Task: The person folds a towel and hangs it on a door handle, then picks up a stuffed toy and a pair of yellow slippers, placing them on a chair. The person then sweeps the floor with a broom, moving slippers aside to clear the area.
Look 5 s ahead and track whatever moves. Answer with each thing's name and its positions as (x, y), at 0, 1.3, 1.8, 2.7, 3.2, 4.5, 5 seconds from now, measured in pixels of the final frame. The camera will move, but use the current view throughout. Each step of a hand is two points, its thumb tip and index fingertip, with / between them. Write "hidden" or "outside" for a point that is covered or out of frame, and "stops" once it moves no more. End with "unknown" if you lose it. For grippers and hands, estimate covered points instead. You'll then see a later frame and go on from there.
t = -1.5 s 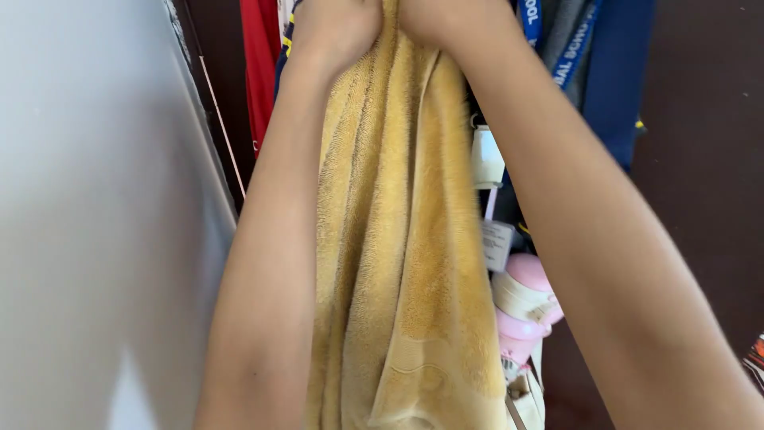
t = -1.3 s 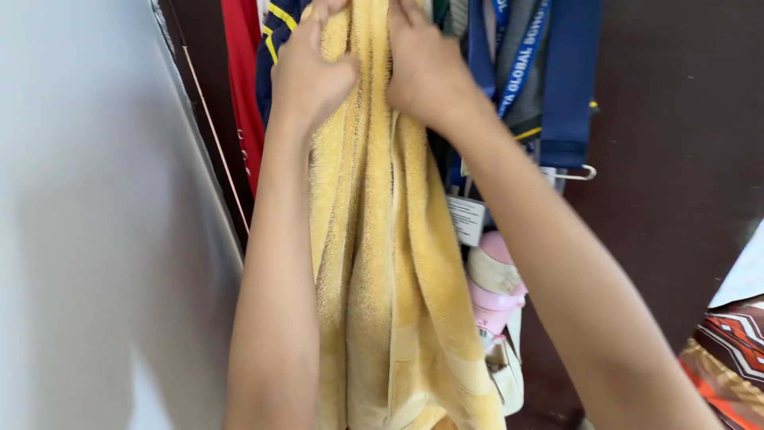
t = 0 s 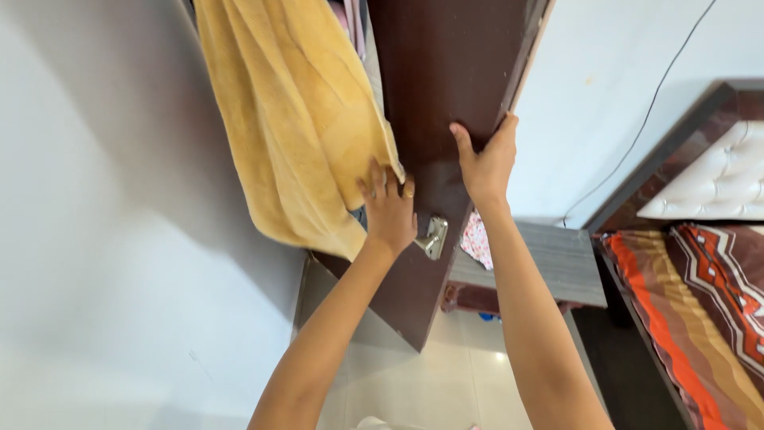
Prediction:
dark brown door with white pattern: (430, 102) (187, 217) (187, 217) hidden hidden hidden hidden
left hand: (411, 217)/(408, 177) (456, 232)/(454, 232) (377, 159)/(378, 160) (362, 53)/(365, 56) (390, 30)/(392, 33) (476, 134)/(476, 135) (473, 144)/(467, 147)
right hand: (453, 125)/(494, 115) (408, 218)/(404, 209) (424, 130)/(421, 132) (399, 37)/(397, 41) (429, 23)/(427, 31) (483, 147)/(487, 151) (477, 137)/(481, 143)

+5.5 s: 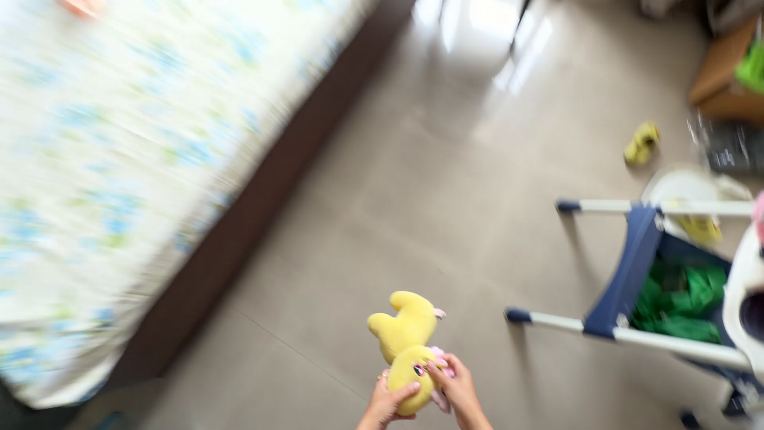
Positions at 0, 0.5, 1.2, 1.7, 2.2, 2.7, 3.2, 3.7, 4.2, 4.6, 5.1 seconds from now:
yellow plush toy: (408, 346) (239, 316) (29, 41) outside outside hidden hidden hidden hidden hidden hidden
yellow clog slipper: (696, 225) (696, 225) (696, 225) (696, 225) (696, 225) (696, 225) (696, 225) (696, 225) (696, 225) (696, 225) (659, 229)
left hand: (415, 381)/(402, 367) (255, 314)/(259, 312) (26, 41)/(48, 71) outside outside outside outside outside/(715, 2) (664, 103)/(667, 109) (619, 146)/(622, 152) (624, 148)/(626, 155)
right hand: (429, 363)/(430, 360) (284, 289)/(298, 283) (75, 20)/(103, 32) outside outside outside outside (750, 94)/(741, 105) (701, 189)/(708, 196) (678, 213)/(698, 225) (654, 233)/(651, 239)

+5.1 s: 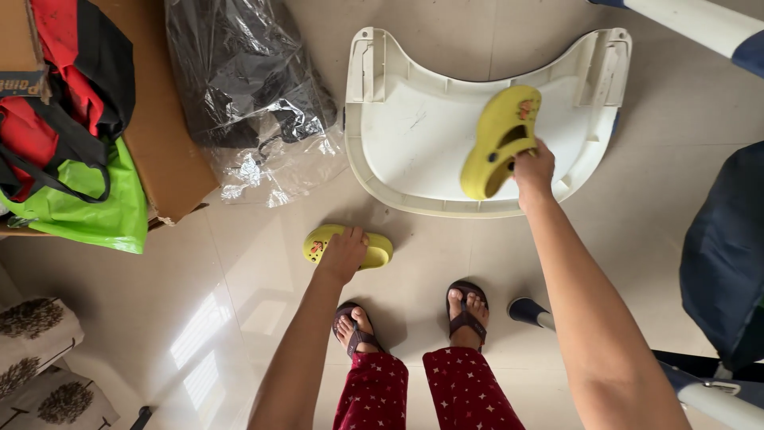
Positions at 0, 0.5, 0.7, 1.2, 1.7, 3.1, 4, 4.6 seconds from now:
yellow clog slipper: (347, 247) (354, 212) (352, 202) (321, 201) (278, 231) hidden hidden outside
yellow clog slipper: (500, 141) (567, 166) (574, 170) (570, 211) (554, 261) outside (123, 148) (118, 140)
white high chair tray: (477, 141) (482, 136) (481, 137) (470, 157) (448, 213) outside outside outside
clear plastic bag with dark contents: (254, 86) (254, 86) (254, 86) (240, 84) (207, 79) hidden hidden hidden
left hand: (354, 253)/(361, 239) (331, 205)/(302, 161) (333, 193)/(297, 145) (302, 192)/(293, 171) (258, 215)/(256, 196) unknown
right hand: (520, 151)/(524, 144) (585, 170)/(582, 164) (596, 173)/(581, 167) (588, 223)/(580, 210) (565, 288)/(568, 278) outside (105, 130)/(132, 129) (127, 137)/(140, 130)

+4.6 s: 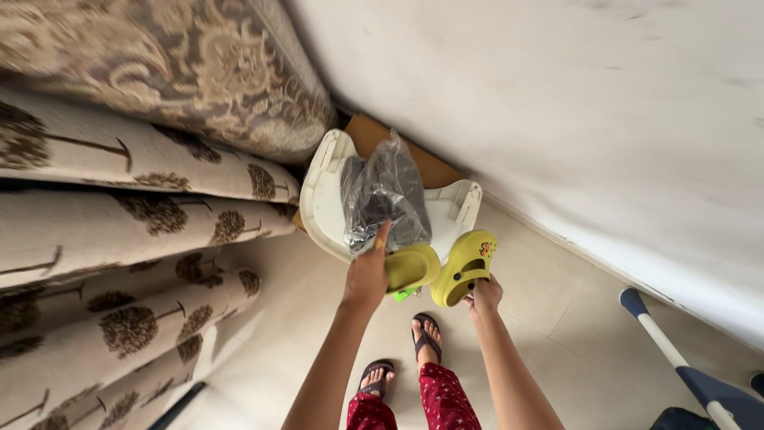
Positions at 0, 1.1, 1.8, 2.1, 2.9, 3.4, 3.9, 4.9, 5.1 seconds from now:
yellow clog slipper: (408, 269) outside hidden hidden hidden hidden hidden hidden hidden
yellow clog slipper: (464, 268) outside hidden hidden hidden hidden hidden hidden hidden
clear plastic bag with dark contents: (386, 201) outside hidden hidden hidden hidden hidden hidden hidden
left hand: (376, 265)/(382, 224) outside unknown
right hand: (478, 274)/(473, 269) outside unknown

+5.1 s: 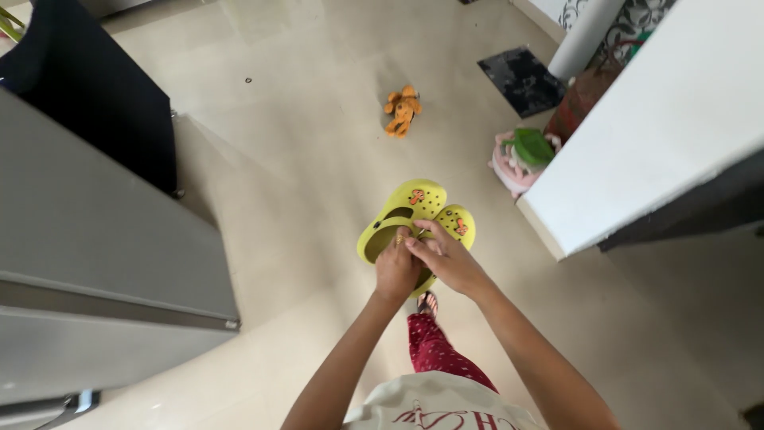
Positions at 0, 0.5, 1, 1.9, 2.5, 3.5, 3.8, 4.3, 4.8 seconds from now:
yellow clog slipper: (451, 235) (387, 106) (372, 71) (386, 79) (387, 91) (326, 18) (290, 2) outside outside
yellow clog slipper: (401, 220) (361, 104) (355, 58) (372, 76) (374, 90) (309, 20) outside outside outside
orange-brown plush toy with straps: (402, 111) (402, 111) (402, 111) (402, 111) (411, 109) (366, 39) (344, 13) outside outside
left hand: (418, 246)/(410, 232) (370, 121)/(359, 112) (358, 67)/(352, 64) (377, 79)/(373, 78) (378, 91)/(375, 92) (313, 16)/(309, 23) outside/(272, 5) outside outside
right hand: (409, 240)/(416, 223) (392, 70)/(386, 72) (405, 17)/(405, 23) (415, 83)/(414, 86) (412, 99)/(410, 99) outside outside outside outside

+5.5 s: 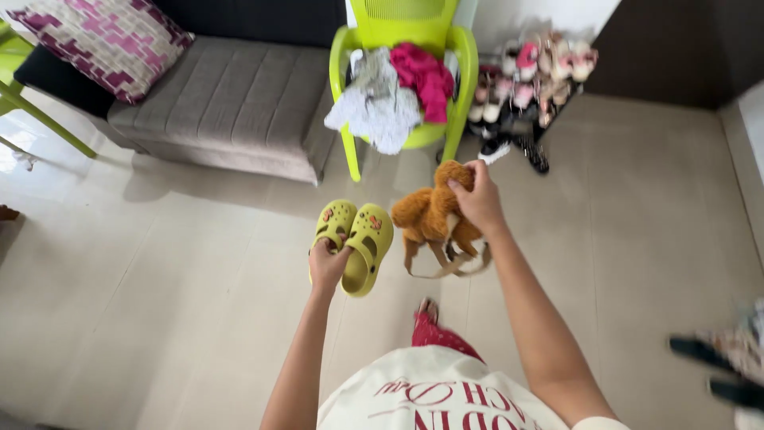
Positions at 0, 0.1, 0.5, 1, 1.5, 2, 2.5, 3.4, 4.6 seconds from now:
yellow clog slipper: (366, 247) (377, 211) (432, 71) (501, 17) (516, 43) (498, 54) (496, 53) outside hidden
yellow clog slipper: (332, 234) (346, 193) (407, 52) outside (500, 16) (482, 47) (482, 39) outside hidden
orange-brown plush toy with straps: (439, 213) (425, 168) (395, 102) (395, 102) (395, 102) (395, 102) (395, 102) (395, 102) hidden
left hand: (350, 248)/(343, 242) (364, 212)/(355, 210) (411, 95)/(404, 96) (488, 29)/(484, 33) (496, 44)/(491, 54) (481, 71)/(478, 76) (479, 69)/(477, 72) (369, 34)/(371, 38) (85, 177)/(95, 179)
right hand: (449, 180)/(465, 167) (446, 130)/(455, 113) (438, 85)/(440, 70) (496, 32)/(510, 16) (520, 46)/(523, 44) (500, 58)/(498, 56) (492, 59)/(493, 55) outside (79, 61)/(88, 54)

